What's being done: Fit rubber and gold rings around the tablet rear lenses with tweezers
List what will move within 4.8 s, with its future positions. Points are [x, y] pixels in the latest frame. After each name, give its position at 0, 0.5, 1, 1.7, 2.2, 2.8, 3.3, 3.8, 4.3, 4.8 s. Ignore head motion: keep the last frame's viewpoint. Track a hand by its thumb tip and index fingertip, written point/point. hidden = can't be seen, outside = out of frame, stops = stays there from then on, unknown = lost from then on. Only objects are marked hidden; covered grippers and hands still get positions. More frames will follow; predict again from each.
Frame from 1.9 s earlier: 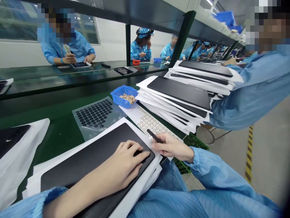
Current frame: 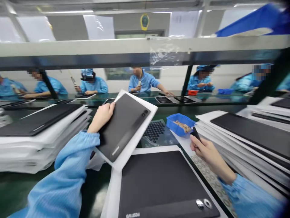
black tweezers: [197, 136] [187, 144] [207, 145] [205, 137] [205, 140] [203, 140] [238, 193] [245, 204] stops
black tablet shell on white foam sheet: [123, 126] [94, 142] [118, 128] stops
left hand: [117, 108]/[114, 113] [96, 122]/[93, 124] [150, 133]/[147, 130] [191, 157]/[188, 153] [190, 158]/[186, 153] [190, 158]/[186, 153] [193, 168]/[197, 164] [194, 213]/[211, 212] [197, 215]/[211, 214] [197, 213]/[211, 204]
right hand: [191, 137]/[194, 150] [179, 142]/[187, 154] [195, 139]/[199, 149] [197, 134]/[196, 139] [196, 135]/[197, 141] [194, 135]/[195, 140] [226, 181]/[225, 194] [231, 193]/[226, 201] [229, 193]/[227, 201] [228, 193]/[227, 202]

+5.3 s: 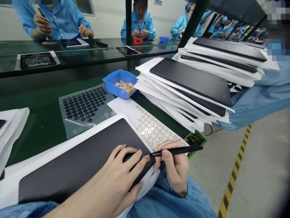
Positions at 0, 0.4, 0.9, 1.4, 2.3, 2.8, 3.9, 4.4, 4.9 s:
black tweezers: [176, 151] [177, 155] [133, 48] [91, 99] [93, 102] [80, 108] [81, 113] [87, 106] [131, 129]
small gold ring: [148, 158] [147, 168] hidden hidden hidden hidden hidden hidden hidden
left hand: [142, 180]/[152, 161] [139, 178]/[143, 160] [141, 188]/[137, 169] [62, 119]/[58, 126] [77, 119]/[78, 122] [82, 117]/[84, 121] [80, 116]/[84, 117] [81, 120]/[82, 125] [100, 145]/[96, 147]
right hand: [164, 149]/[162, 151] [167, 154]/[164, 159] [124, 58]/[127, 60] [84, 102]/[92, 103] [91, 104]/[92, 107] [86, 111]/[81, 112] [78, 117]/[85, 120] [84, 112]/[87, 116] [128, 144]/[131, 147]

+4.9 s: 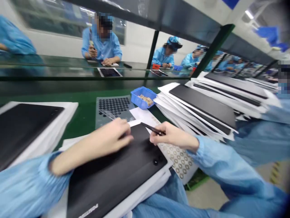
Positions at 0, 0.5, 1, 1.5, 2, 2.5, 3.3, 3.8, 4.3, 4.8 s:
black tweezers: [153, 130] [166, 146] [169, 144] [186, 156] [183, 153] [182, 152] [181, 151] [181, 148] [184, 149] [173, 134]
small black lens ring: [150, 142] [160, 159] stops
left hand: [129, 137]/[125, 138] [151, 163]/[157, 162] [150, 162]/[161, 159] [148, 162]/[161, 163] [149, 163]/[160, 163] [149, 164]/[160, 164] [149, 164]/[161, 163] [149, 164]/[162, 162] [150, 163]/[155, 166] [151, 164]/[151, 165]
right hand: [150, 141]/[151, 143] [162, 157]/[164, 160] [164, 149]/[170, 156] [170, 149]/[170, 154] [168, 149]/[168, 155] [166, 149]/[166, 155] [166, 148]/[166, 155] [168, 149]/[167, 152] [174, 150]/[172, 154] [161, 140]/[163, 142]

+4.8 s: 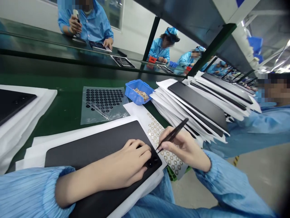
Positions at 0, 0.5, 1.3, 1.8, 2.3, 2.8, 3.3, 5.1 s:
black tweezers: [173, 134] [178, 146] [92, 100] [90, 100] [84, 103] [135, 102] [147, 123] [165, 110]
black tablet shell on white foam sheet: [103, 167] [103, 167] [103, 167] [103, 167] [103, 167] [103, 167] [112, 165] [74, 96]
left hand: [145, 166]/[146, 167] [145, 164]/[147, 166] [148, 168]/[146, 163] [148, 168]/[146, 163] [147, 167]/[145, 163] [118, 137]/[119, 131] [112, 125]/[109, 123] [82, 107]/[78, 102]
right hand: [160, 142]/[160, 143] [165, 152]/[165, 154] [82, 109]/[89, 110] [79, 109]/[84, 108] [81, 113]/[85, 111] [129, 106]/[133, 111] [143, 126]/[149, 131] [161, 100]/[156, 115]

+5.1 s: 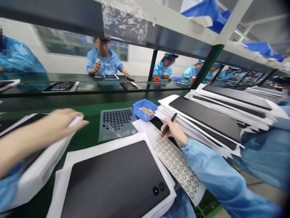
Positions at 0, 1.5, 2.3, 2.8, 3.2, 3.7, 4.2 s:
black tweezers: [169, 125] [179, 147] [182, 169] [183, 170] [185, 172] [185, 172] [190, 179]
small gold ring: hidden [164, 163] [163, 185] [163, 184] [163, 184] [164, 181] [166, 193]
left hand: [101, 128]/[99, 124] [156, 138]/[156, 136] [156, 202]/[167, 194] [157, 201]/[166, 194] [157, 202]/[167, 189] [161, 199]/[171, 187] [158, 193]/[162, 185]
right hand: [163, 117]/[161, 131] [171, 144]/[171, 151] [175, 166]/[174, 175] [174, 167]/[174, 177] [176, 169]/[174, 175] [179, 172]/[176, 175] [185, 178]/[180, 183]

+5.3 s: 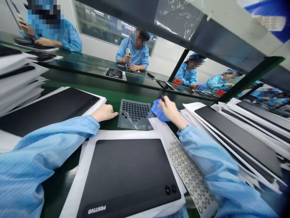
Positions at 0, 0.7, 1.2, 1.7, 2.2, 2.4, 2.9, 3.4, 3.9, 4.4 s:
black tweezers: [163, 99] [142, 117] [138, 117] [137, 117] [136, 119] [136, 117] [148, 112] [187, 177] [184, 179] [215, 190]
small black lens ring: hidden hidden hidden hidden hidden hidden [141, 119] [175, 186] stops
left hand: [119, 113]/[113, 117] [127, 111]/[116, 119] [133, 118]/[133, 121] [133, 118]/[134, 121] [134, 119]/[134, 122] [135, 120]/[134, 123] [127, 121]/[117, 121] [164, 182]/[168, 182] [164, 179]/[168, 181] [159, 183]/[175, 189]
right hand: [158, 102]/[158, 105] [136, 118]/[138, 124] [135, 118]/[139, 122] [136, 120]/[134, 121] [133, 120]/[135, 124] [135, 119]/[137, 123] [143, 118]/[145, 122] [176, 184]/[178, 190] [175, 187]/[178, 193] [204, 176]/[188, 187]

